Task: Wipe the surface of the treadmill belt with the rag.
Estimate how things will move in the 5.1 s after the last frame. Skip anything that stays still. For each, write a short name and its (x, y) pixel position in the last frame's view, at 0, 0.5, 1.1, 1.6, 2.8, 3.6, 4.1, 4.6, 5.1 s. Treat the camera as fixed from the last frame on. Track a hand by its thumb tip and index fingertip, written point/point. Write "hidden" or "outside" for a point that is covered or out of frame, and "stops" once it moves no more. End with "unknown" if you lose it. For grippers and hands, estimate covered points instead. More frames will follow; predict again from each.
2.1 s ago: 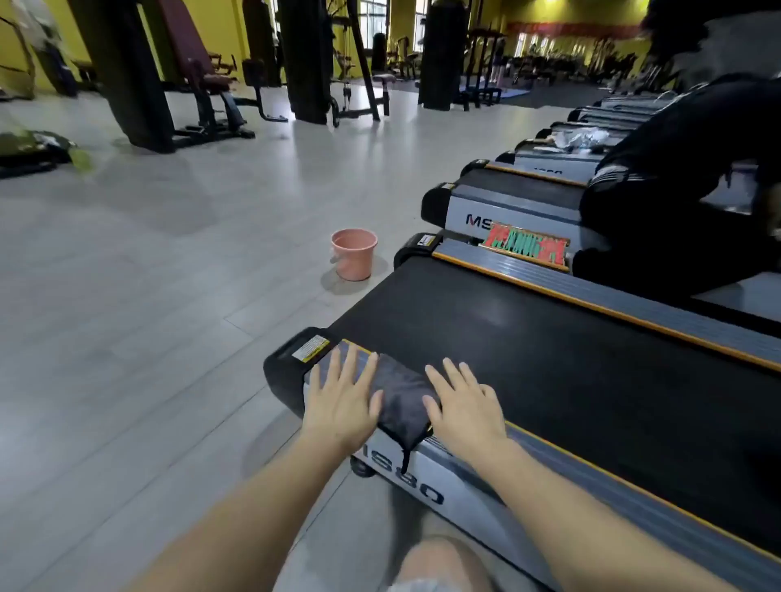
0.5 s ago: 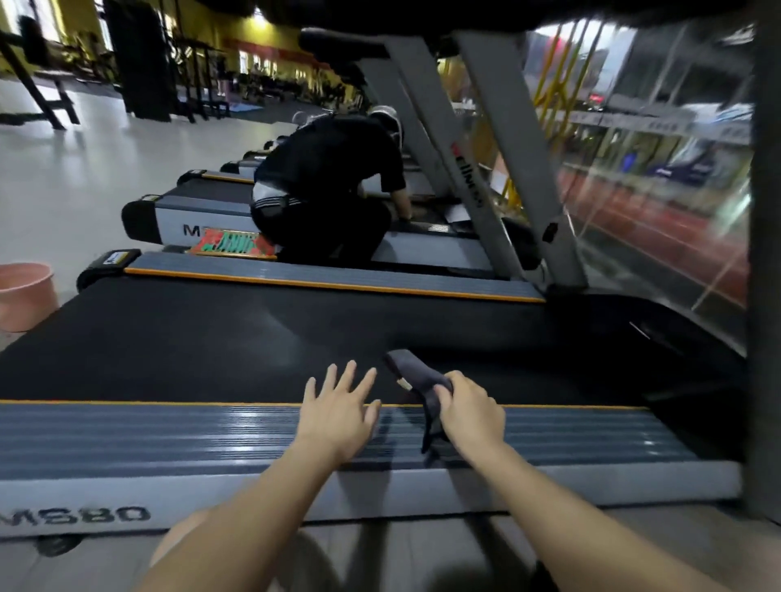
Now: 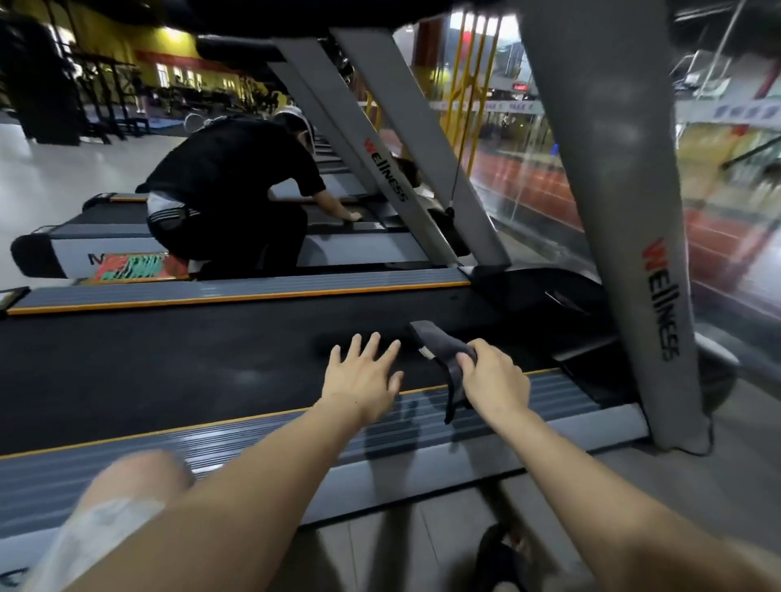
dark gray rag: (449, 354) (442, 330) (448, 295) (449, 313) (450, 294) (440, 292) (432, 294) (430, 296) (427, 299)
left hand: (400, 368)/(396, 337) (395, 354)/(394, 329) (418, 325)/(417, 311) (420, 313)/(420, 305) (415, 311)/(411, 299) (415, 310)/(409, 297) (416, 310)/(408, 299) (416, 310)/(411, 301) (416, 311)/(412, 306)
right hand: (463, 351)/(468, 356) (454, 331)/(459, 338) (458, 298)/(460, 296) (441, 318)/(444, 310) (446, 297)/(443, 291) (438, 294)/(436, 293) (430, 297)/(426, 295) (428, 299)/(425, 297) (423, 305)/(420, 303)

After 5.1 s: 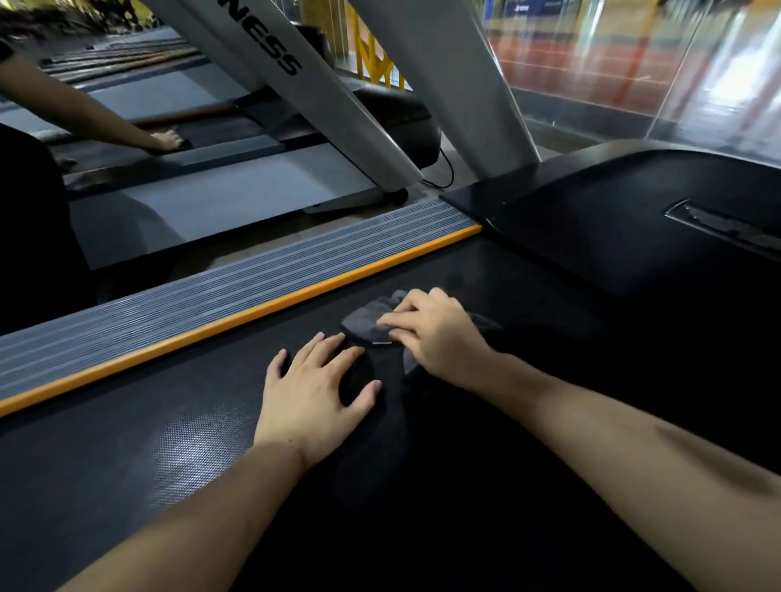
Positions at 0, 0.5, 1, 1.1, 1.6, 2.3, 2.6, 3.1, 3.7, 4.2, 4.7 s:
dark gray rag: (398, 323) (402, 337) (427, 329) (422, 332) (432, 334) (523, 285) (431, 349) (445, 353) (459, 354) (479, 365) (503, 381)
left hand: (375, 377)/(361, 346) (375, 380)/(361, 349) (375, 380)/(361, 346) (376, 379)/(361, 346) (377, 378)/(361, 346) (376, 380)/(361, 347) (377, 381)/(359, 349) (377, 381)/(361, 349) (378, 384)/(367, 367) (488, 491)/(424, 381) (486, 494)/(421, 387)
right hand: (392, 339)/(381, 331) (402, 347)/(391, 333) (427, 336)/(419, 324) (420, 344)/(409, 331) (427, 346)/(415, 333) (510, 285)/(501, 277) (437, 364)/(423, 352) (455, 371)/(441, 358) (468, 372)/(453, 362) (484, 384)/(469, 370) (503, 396)/(490, 377)

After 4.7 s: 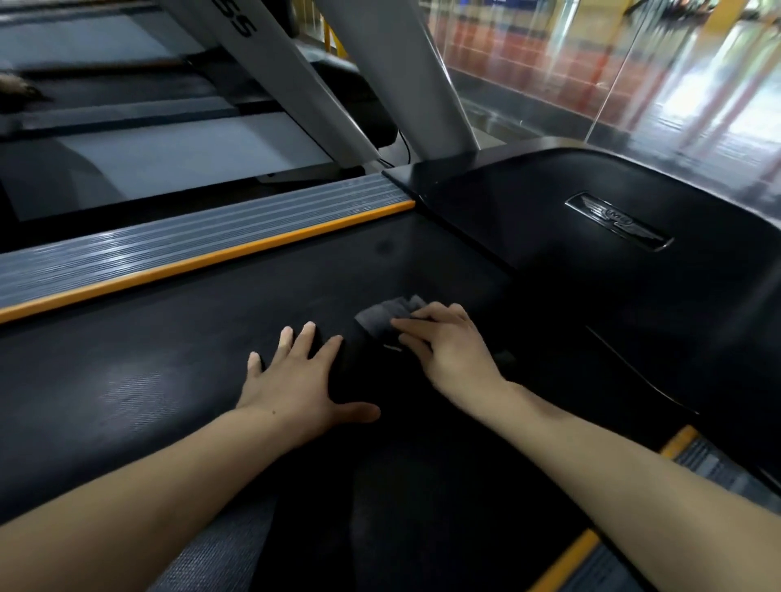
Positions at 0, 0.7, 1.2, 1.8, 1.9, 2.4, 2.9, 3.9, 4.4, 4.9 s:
dark gray rag: (405, 325) (482, 288) (489, 304) (505, 297) (488, 307) (497, 321) (515, 328) (561, 351) (556, 370) (541, 388)
left hand: (379, 408)/(339, 330) (382, 430)/(339, 336) (383, 429)/(339, 336) (394, 452)/(348, 352) (394, 453)/(348, 353) (394, 451)/(347, 351) (393, 451)/(346, 353) (411, 497)/(377, 407) (412, 508)/(375, 407) (411, 507)/(375, 406)
right hand: (403, 336)/(396, 322) (481, 288)/(483, 283) (487, 310)/(489, 299) (513, 301)/(517, 292) (488, 318)/(492, 306) (498, 333)/(506, 322) (520, 336)/(532, 327) (559, 350)/(570, 336) (559, 370)/(563, 362) (548, 392)/(553, 379)

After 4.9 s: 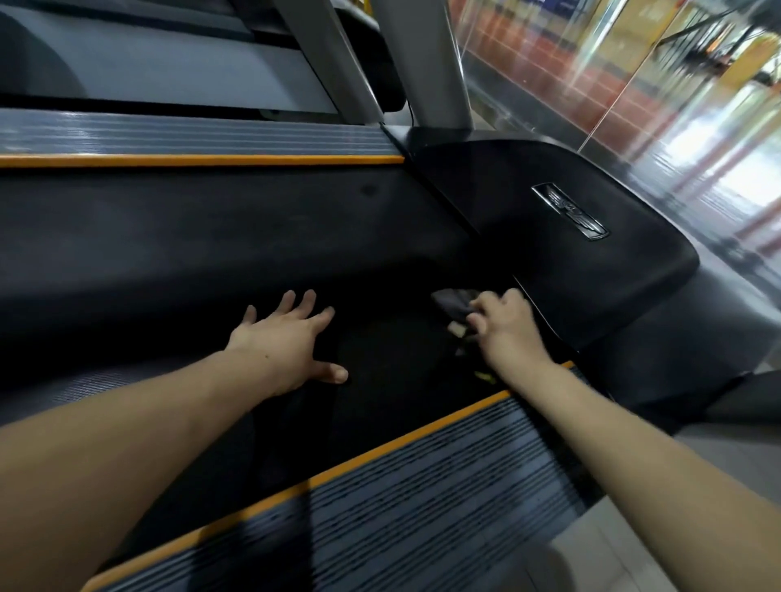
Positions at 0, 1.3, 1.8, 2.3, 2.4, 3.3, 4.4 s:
dark gray rag: (469, 317) (313, 231) (311, 194) (186, 199) (175, 198) (291, 194) (283, 198)
left hand: (345, 372)/(332, 300) (202, 244)/(196, 223) (190, 225)/(187, 199) (119, 232)/(107, 194) (115, 234)/(98, 191) (102, 245)/(87, 195) (103, 244)/(88, 194)
right hand: (473, 320)/(480, 312) (313, 221)/(322, 222) (304, 178)/(309, 178) (172, 194)/(171, 181) (155, 196)/(153, 183) (284, 186)/(284, 181) (278, 192)/(278, 186)

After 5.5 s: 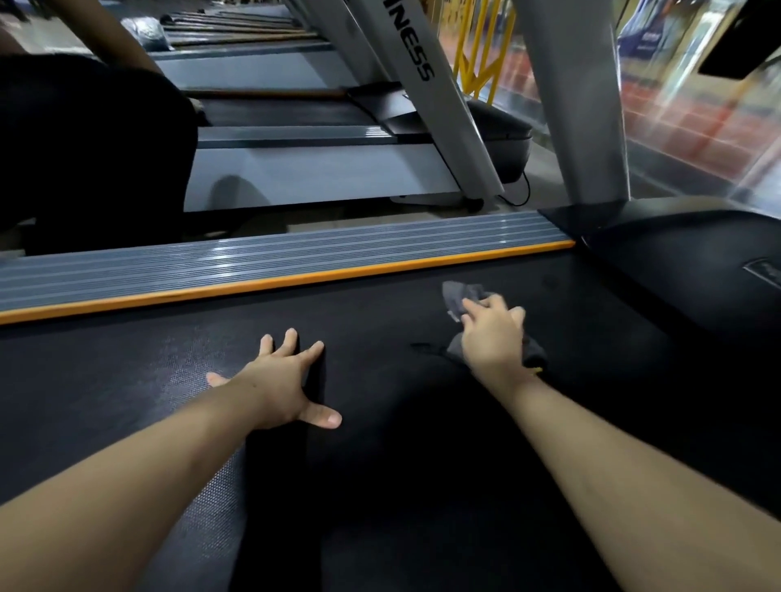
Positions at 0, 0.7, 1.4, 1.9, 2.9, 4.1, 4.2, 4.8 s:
dark gray rag: (473, 317) (391, 356) (423, 351) (397, 368) (473, 363) (404, 410) (405, 413) (457, 417)
left hand: (345, 424)/(324, 341) (345, 423)/(323, 340) (345, 421)/(320, 341) (355, 482)/(324, 379) (355, 481)/(326, 380) (352, 479)/(327, 380) (352, 480)/(326, 380) (357, 498)/(331, 413)
right hand: (469, 313)/(466, 310) (387, 364)/(379, 350) (432, 359)/(422, 344) (411, 379)/(398, 362) (469, 370)/(460, 343) (409, 420)/(396, 388) (414, 419)/(395, 386) (466, 427)/(450, 397)

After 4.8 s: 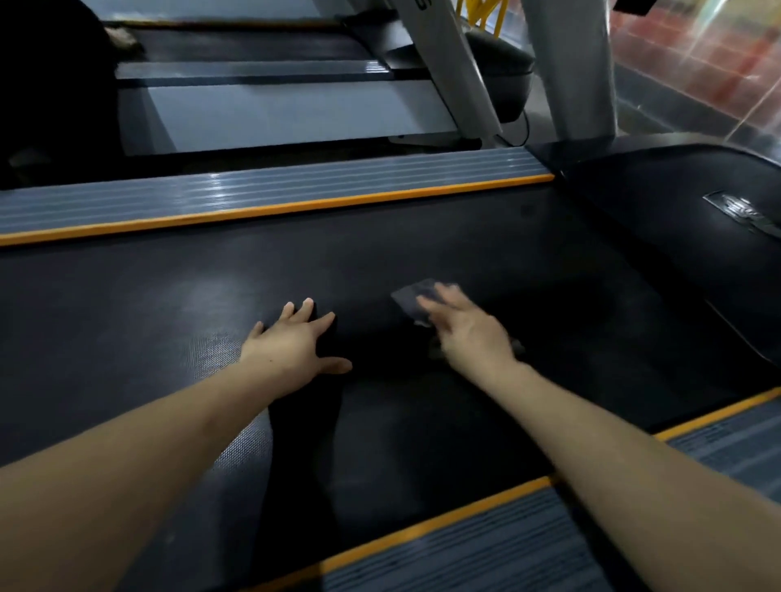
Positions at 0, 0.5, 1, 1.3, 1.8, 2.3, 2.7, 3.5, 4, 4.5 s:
dark gray rag: (432, 311) (397, 334) (403, 341) (500, 319) (518, 329) (515, 357) (411, 422) (538, 381) (400, 435) (411, 435)
left hand: (353, 360)/(332, 306) (363, 424)/(337, 332) (362, 422)/(338, 332) (361, 420)/(338, 333) (360, 420)/(337, 333) (343, 442)/(339, 380) (332, 490)/(319, 426) (333, 486)/(323, 433) (296, 491)/(296, 456) (301, 485)/(303, 451)
right hand: (439, 317)/(427, 297) (404, 352)/(388, 323) (405, 359)/(388, 330) (493, 332)/(488, 302) (517, 330)/(511, 307) (518, 355)/(509, 329) (419, 435)/(396, 395) (544, 388)/(526, 355) (415, 440)/(385, 404) (414, 438)/(391, 411)

